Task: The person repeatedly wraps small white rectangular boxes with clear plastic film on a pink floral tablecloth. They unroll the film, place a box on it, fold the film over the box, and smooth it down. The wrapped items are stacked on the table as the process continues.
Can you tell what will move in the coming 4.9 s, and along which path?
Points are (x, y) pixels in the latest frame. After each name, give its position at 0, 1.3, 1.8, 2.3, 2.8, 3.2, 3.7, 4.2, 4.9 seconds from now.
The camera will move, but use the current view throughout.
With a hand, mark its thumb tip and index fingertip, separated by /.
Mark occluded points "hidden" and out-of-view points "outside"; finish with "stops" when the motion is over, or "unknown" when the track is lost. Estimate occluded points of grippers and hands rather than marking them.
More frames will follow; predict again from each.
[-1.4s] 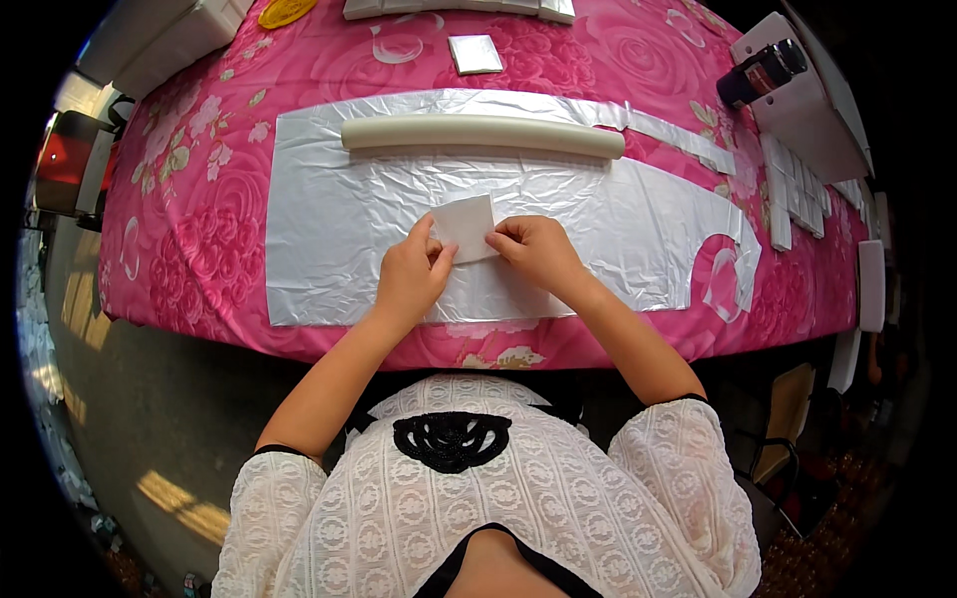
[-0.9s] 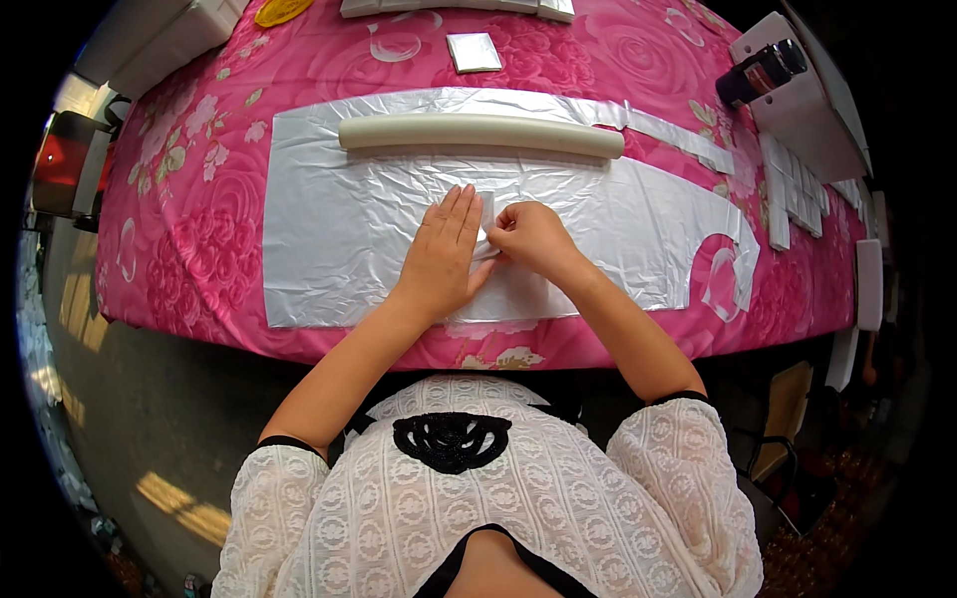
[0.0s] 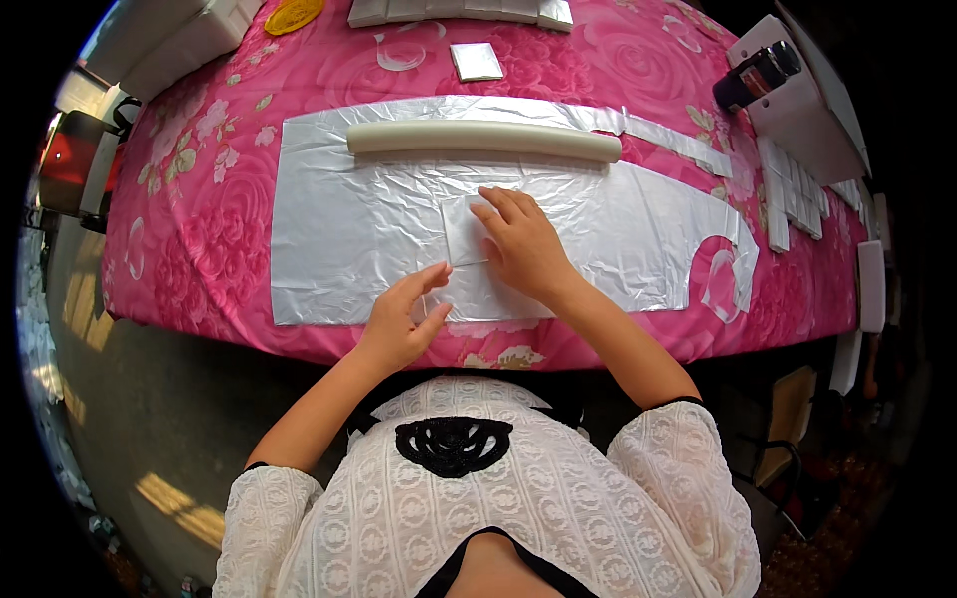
white plastic tube: (484, 138) (484, 138) (509, 200) (516, 254) (524, 259) (539, 253) (574, 247) (578, 249) (605, 255)
thin white plastic apron: (468, 229) (484, 59) stops
thin white plastic apron: (546, 202) (546, 202) (546, 202) (546, 202) (546, 202) (546, 202) (546, 202) (645, 235) (593, 262)
left hand: (448, 310)/(439, 264) (381, 357)/(385, 339) (415, 400)/(421, 385) (433, 412)/(438, 395) (461, 353)/(463, 318) (548, 308)/(550, 243) (583, 321)/(600, 272) (588, 324)/(605, 278) (535, 275)/(532, 269)
right hand: (487, 243)/(480, 206) (502, 72)/(515, 65) (537, 251)/(545, 207) (510, 290)/(533, 237) (606, 215)/(625, 182) (725, 230)/(737, 218) (639, 230)/(652, 200) (734, 237)/(734, 240) (537, 347)/(534, 301)

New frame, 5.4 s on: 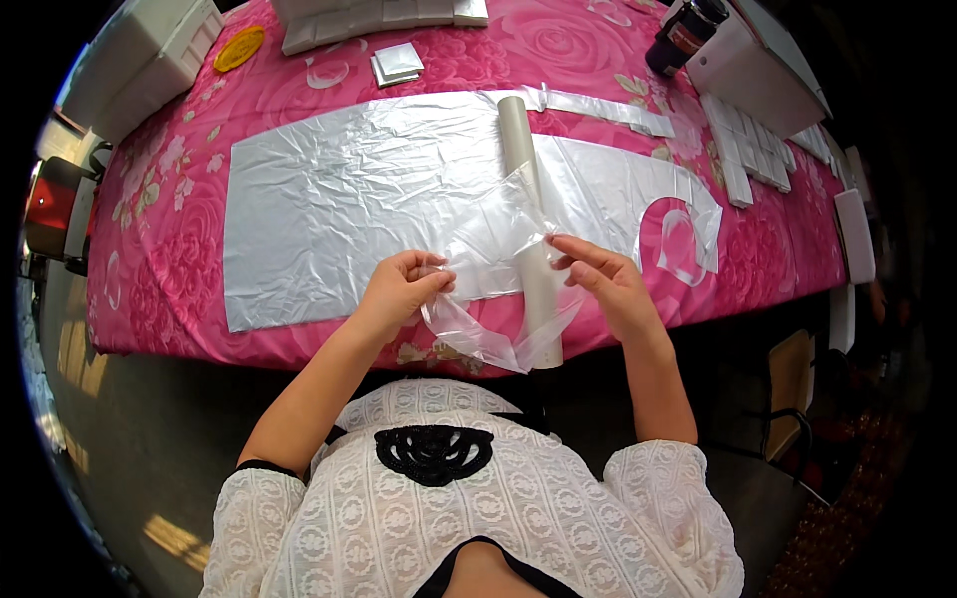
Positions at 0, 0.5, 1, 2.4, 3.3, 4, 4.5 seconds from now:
white plastic tube: (531, 229) (531, 229) (534, 231) (533, 217) (533, 217) (439, 231) (273, 253)
thin white plastic apron: (490, 247) (470, 239) (397, 225) (413, 200) (397, 190) (346, 217) (289, 226)
left hand: (447, 274)/(446, 262) (430, 264)/(432, 251) (273, 226)/(272, 199) (506, 244)/(499, 187) (511, 245)/(505, 183) (318, 368)/(327, 346) (291, 376)/(268, 344)
right hand: (575, 265)/(558, 239) (625, 273)/(634, 267) (531, 347)/(558, 344) (604, 87)/(597, 85) (240, 328)/(214, 254) (403, 351)/(378, 319) (276, 290)/(260, 259)

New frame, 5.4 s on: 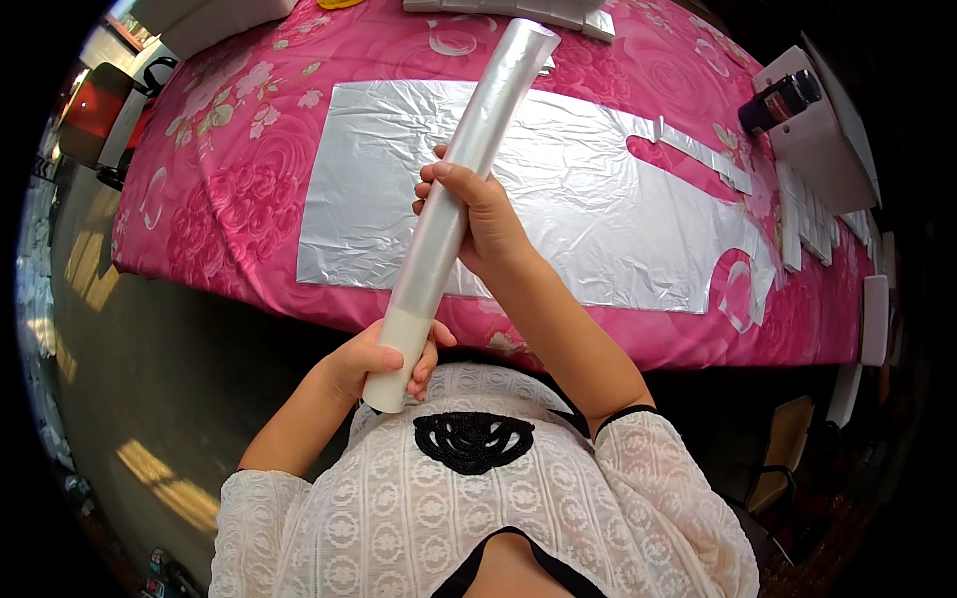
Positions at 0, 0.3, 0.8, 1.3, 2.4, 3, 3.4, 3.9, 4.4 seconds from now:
white plastic tube: (449, 209) (475, 232) (472, 259) (449, 301) (526, 250) (535, 218) (663, 185) (541, 214) (556, 129)
thin white plastic apron: (462, 167) (495, 192) (499, 216) (483, 263) (527, 208) (533, 194) (536, 216) (519, 238) (523, 241)
left hand: (409, 359)/(449, 336) (446, 344)/(456, 316) (433, 316)/(444, 335) (423, 365)/(422, 362) (483, 264)/(496, 225) (516, 362)/(526, 290) (516, 361)/(532, 280) (501, 351)/(530, 307) (482, 351)/(513, 333)
right hand: (436, 167)/(438, 156) (460, 202)/(471, 191) (481, 209)/(489, 201) (551, 176)/(548, 178) (585, 130)/(582, 133) (540, 246)/(539, 207) (665, 213)/(675, 187) (570, 229)/(559, 197) (560, 231)/(528, 203)

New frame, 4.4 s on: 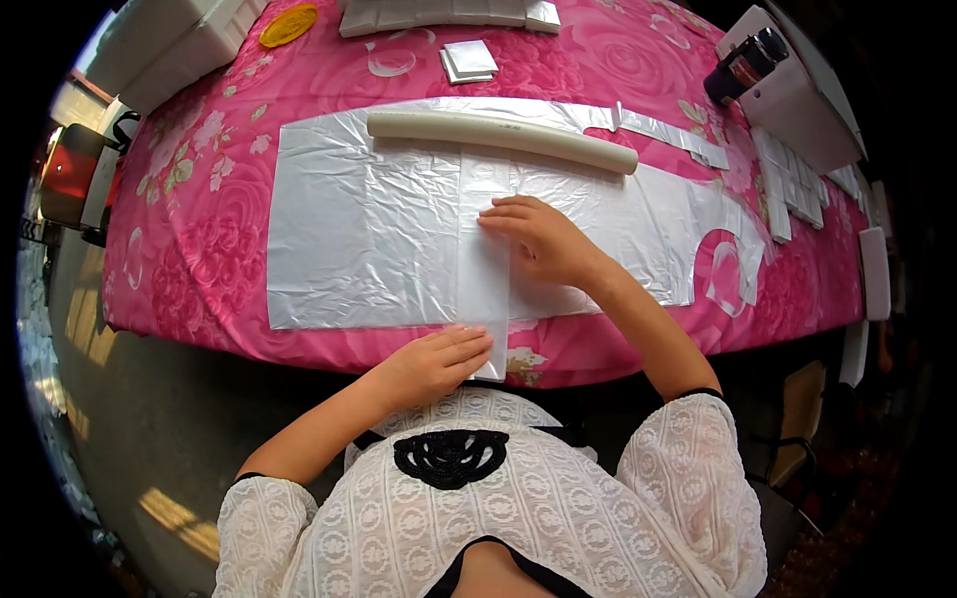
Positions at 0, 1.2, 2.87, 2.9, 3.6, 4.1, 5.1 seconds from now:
thin white plastic apron: (483, 257) (486, 228) (480, 244) (481, 244) (489, 257) (384, 294) (469, 57)
left hand: (459, 374)/(487, 352) (495, 312)/(485, 245) (458, 254)/(438, 219) (459, 256)/(441, 216) (511, 301)/(481, 217) (379, 385)/(391, 390) (415, 339)/(415, 315)
right hand: (522, 241)/(483, 217) (504, 244)/(506, 255) (501, 245)/(508, 264) (501, 244)/(508, 264) (512, 273)/(523, 244) (362, 334)/(360, 276) (480, 76)/(495, 66)

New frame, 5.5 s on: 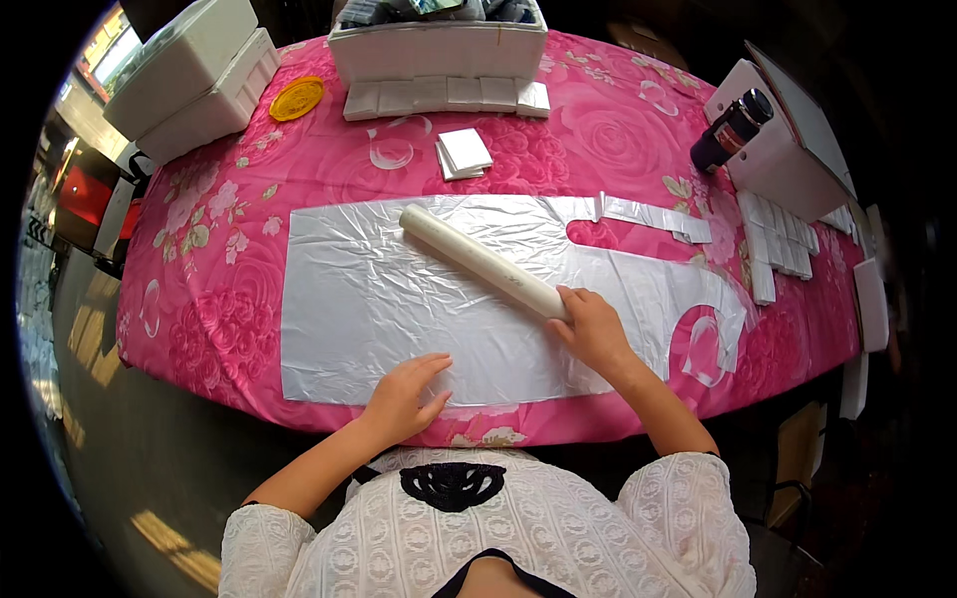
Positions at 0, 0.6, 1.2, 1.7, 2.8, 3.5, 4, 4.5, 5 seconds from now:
white plastic tube: (510, 280) (532, 323) (545, 327) (530, 329) (567, 334) stops
thin white plastic apron: (486, 306) (553, 300) (587, 301) (427, 304) (436, 303) (436, 295) (429, 281) (452, 294) (437, 290)
left hand: (447, 398)/(447, 359) (541, 383)/(548, 326) (549, 357)/(543, 323) (336, 326)/(338, 316) (539, 341)/(539, 291) (540, 343)/(540, 293) (544, 339)/(541, 291) (461, 329)/(442, 276) (446, 326)/(414, 274)
right hand: (547, 323)/(554, 293) (696, 298)/(707, 281) (579, 350)/(588, 343) (536, 438)/(568, 430) (559, 373)/(579, 386) (707, 185)/(698, 175) (338, 336)/(341, 277) (581, 238)/(573, 202) (652, 198)/(657, 190)

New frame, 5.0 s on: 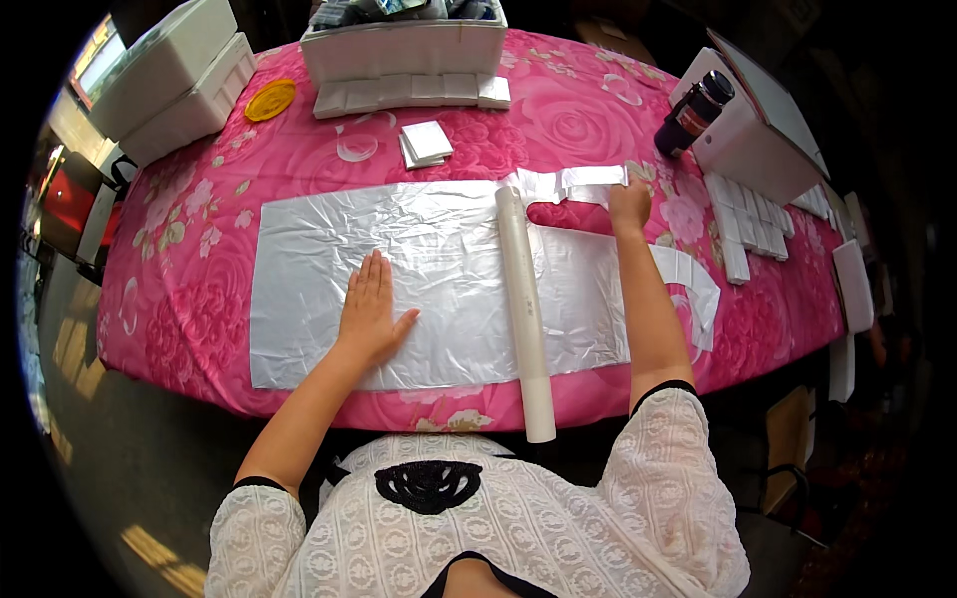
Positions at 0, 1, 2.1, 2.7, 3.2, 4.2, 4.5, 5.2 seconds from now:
white plastic tube: (525, 311) (338, 323) (349, 291) (375, 307) (378, 377) (360, 430) (408, 345) (434, 328)
thin white plastic apron: (407, 284) (340, 299) (360, 230) (385, 269) (396, 348) (513, 269) (431, 302) (430, 289)
left hand: (412, 313)/(380, 262) (289, 384)/(264, 344) (360, 419)/(378, 396) (383, 412)/(388, 394) (356, 434)/(364, 436) (310, 482)/(322, 460) (365, 372)/(365, 338) (439, 440)/(435, 375)
right hand: (616, 182)/(622, 175) (346, 346)/(329, 314) (329, 262)/(338, 235) (348, 306)/(364, 284) (452, 226)/(453, 224) (577, 195)/(576, 202) (478, 212)/(479, 219) (439, 340)/(428, 305)

